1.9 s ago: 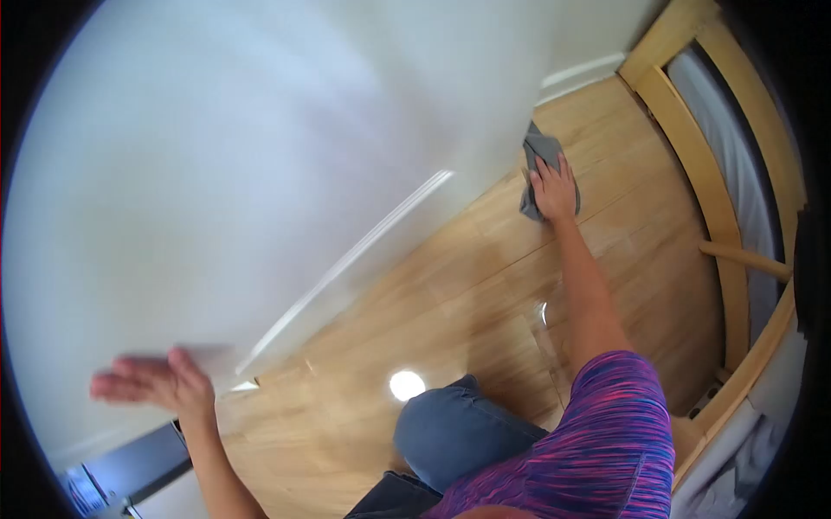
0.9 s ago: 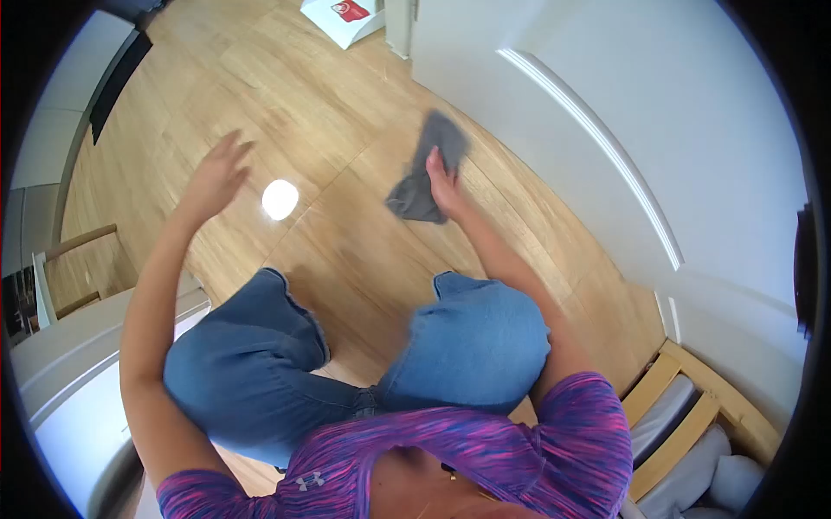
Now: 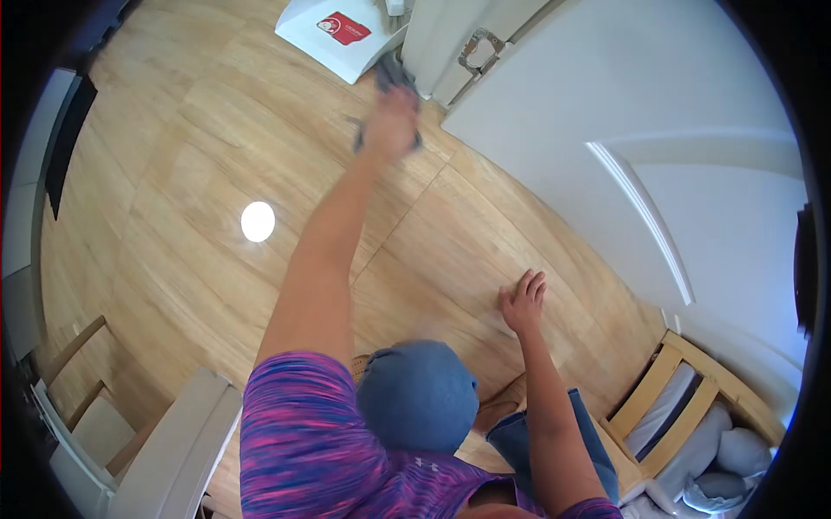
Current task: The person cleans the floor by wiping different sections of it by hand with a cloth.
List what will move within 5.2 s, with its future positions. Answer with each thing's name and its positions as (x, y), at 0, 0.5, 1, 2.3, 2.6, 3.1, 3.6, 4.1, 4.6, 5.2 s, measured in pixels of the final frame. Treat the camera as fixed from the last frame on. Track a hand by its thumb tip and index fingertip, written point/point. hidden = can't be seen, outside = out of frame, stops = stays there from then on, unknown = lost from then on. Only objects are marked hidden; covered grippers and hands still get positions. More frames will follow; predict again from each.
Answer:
gray cleaning cloth: (390, 104) (410, 130) (464, 280) (323, 314) (175, 324) (247, 366) (264, 310) (205, 265) (177, 188) (246, 93)
left hand: (410, 116)/(409, 94) (427, 140)/(432, 123) (464, 291)/(478, 274) (330, 331)/(328, 308) (191, 315)/(174, 311) (274, 359)/(246, 349) (292, 332)/(280, 306) (183, 244)/(187, 235) (139, 294)/(140, 289) (38, 369)/(45, 361)
right hand: (502, 289)/(532, 271) (506, 287)/(530, 268) (514, 282)/(530, 265) (506, 276)/(523, 260) (502, 277)/(518, 262) (502, 273)/(519, 264) (251, 258)/(269, 227) (175, 175)/(197, 147) (183, 189)/(169, 172) (249, 126)/(237, 115)

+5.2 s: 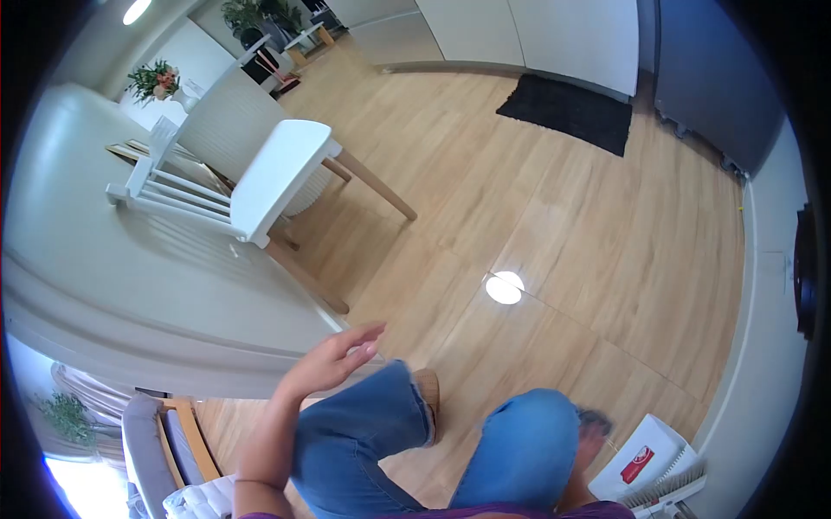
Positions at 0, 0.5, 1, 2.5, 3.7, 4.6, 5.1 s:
gray cleaning cloth: (592, 424) (519, 401) (515, 301) (385, 293) (576, 449) (593, 266) (670, 311)
left hand: (380, 347)/(386, 320) (398, 338)/(406, 308) (367, 354)/(365, 325) (341, 368)/(343, 339) (495, 350)/(502, 310) (583, 212)/(585, 194) (621, 241)/(635, 214)
right hand: (565, 433)/(579, 415) (529, 409)/(542, 387) (503, 312)/(512, 292) (384, 296)/(380, 292) (560, 456)/(575, 439) (577, 271)/(593, 256) (665, 291)/(678, 299)

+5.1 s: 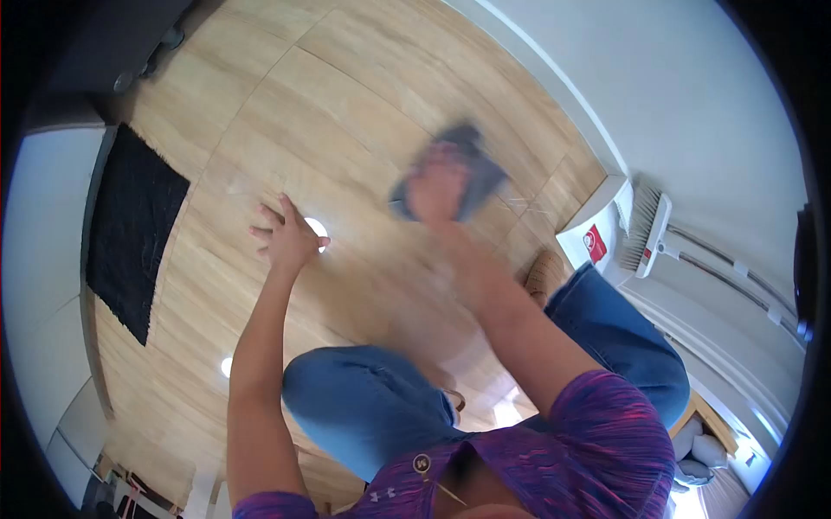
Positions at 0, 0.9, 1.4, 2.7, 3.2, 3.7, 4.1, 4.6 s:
gray cleaning cloth: (449, 175) (458, 53) (488, 95) (469, 92) (336, 182) (394, 318) (293, 272) (185, 350)
left hand: (326, 241)/(282, 196) (319, 241)/(277, 192) (320, 242)/(278, 191) (254, 325)/(204, 313) (254, 325)/(204, 313) (254, 321)/(205, 310) (301, 283)/(270, 262) (197, 336)/(181, 334)
right hand: (417, 171)/(436, 147) (443, 59)/(458, 44) (472, 89)/(491, 78) (441, 74)/(472, 61) (321, 210)/(321, 180) (399, 347)/(380, 324) (312, 228)/(303, 215) (369, 234)/(358, 199)

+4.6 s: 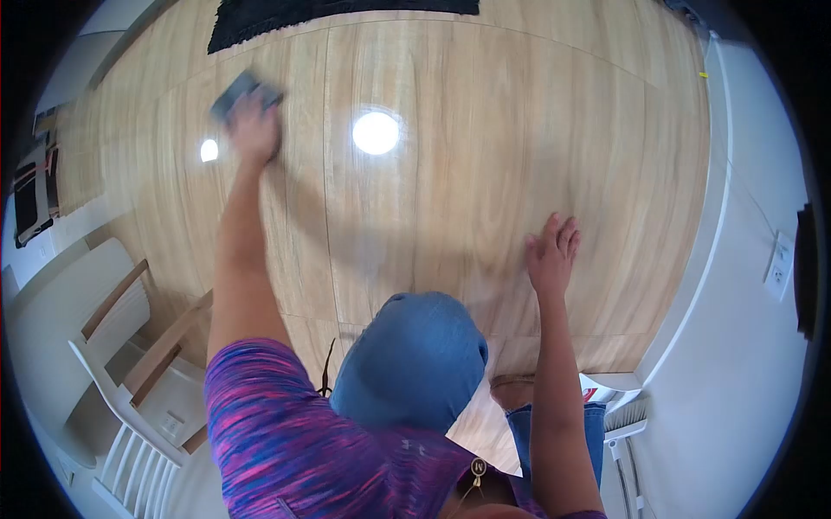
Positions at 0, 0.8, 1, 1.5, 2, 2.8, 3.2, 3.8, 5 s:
gray cleaning cloth: (247, 104) (212, 238) (372, 226) (214, 253) (251, 267) (213, 249) (494, 106) (532, 33) outside
left hand: (275, 106)/(263, 87) (223, 226)/(209, 223) (400, 258)/(405, 232) (239, 248)/(219, 237) (277, 275)/(262, 259) (226, 222)/(203, 223) (513, 102)/(516, 77) (354, 33)/(340, 16) outside

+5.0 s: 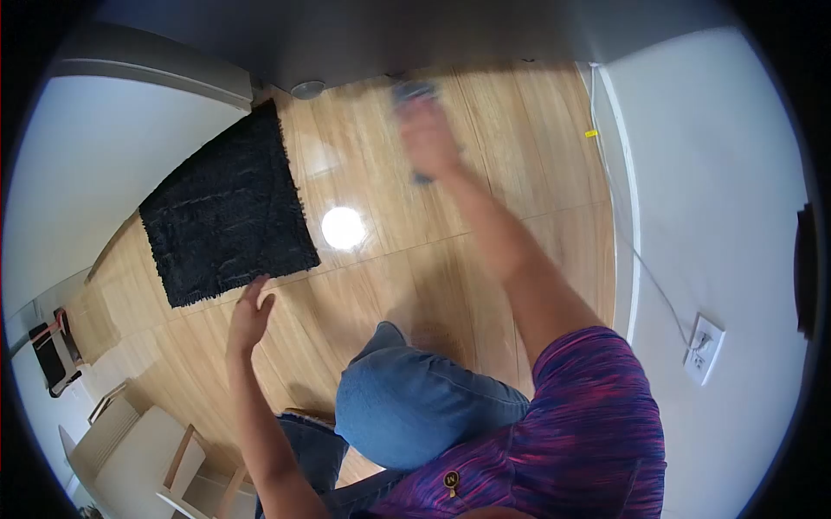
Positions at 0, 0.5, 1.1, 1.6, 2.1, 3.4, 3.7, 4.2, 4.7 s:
gray cleaning cloth: (419, 127) (583, 231) (301, 348) (261, 354) (195, 398) (293, 468) (316, 478) (269, 458) (265, 431)
left hand: (269, 294)/(263, 273) (239, 338)/(233, 325) (243, 403)/(238, 387) (298, 361)/(263, 338) (191, 391)/(185, 394) (287, 461)/(286, 468) (313, 471)/(311, 475) (257, 452)/(254, 453) (259, 421)/(256, 427)
right hand: (410, 130)/(410, 107) (578, 210)/(599, 209) (287, 350)/(278, 326) (260, 289)/(252, 256) (253, 287)/(251, 256) (232, 352)/(219, 327) (225, 355)/(218, 331) (226, 349)/(218, 331) (125, 417)/(119, 401)

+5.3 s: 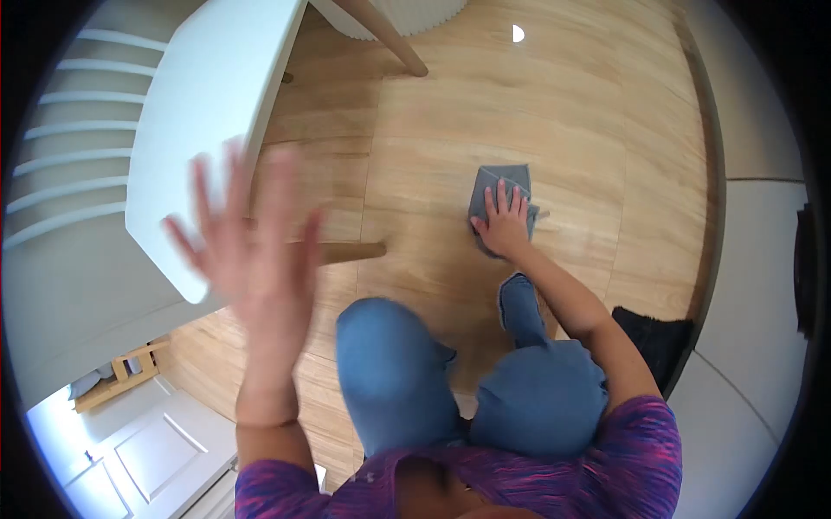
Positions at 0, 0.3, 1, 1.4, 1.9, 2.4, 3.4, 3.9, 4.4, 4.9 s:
gray cleaning cloth: (503, 205) (439, 167) (343, 101) (294, 184) (566, 102) (607, 172) (631, 300) (630, 307) (644, 289) (664, 299)
left hand: (301, 209)/(288, 146) (223, 201)/(218, 138) (209, 195)/(204, 142) (202, 198)/(202, 141) (204, 209)/(204, 148) (213, 197)/(206, 144) (640, 35)/(640, 11) (630, 58)/(625, 41) (625, 74)/(614, 58) (613, 77)/(602, 61)
right hand: (474, 219)/(488, 188) (433, 191)/(417, 166) (329, 111)/(326, 102) (286, 203)/(281, 197) (550, 97)/(559, 84) (589, 179)/(592, 162) (623, 289)/(639, 292) (617, 302)/(634, 291) (634, 292)/(645, 275) (659, 288)/(671, 275)

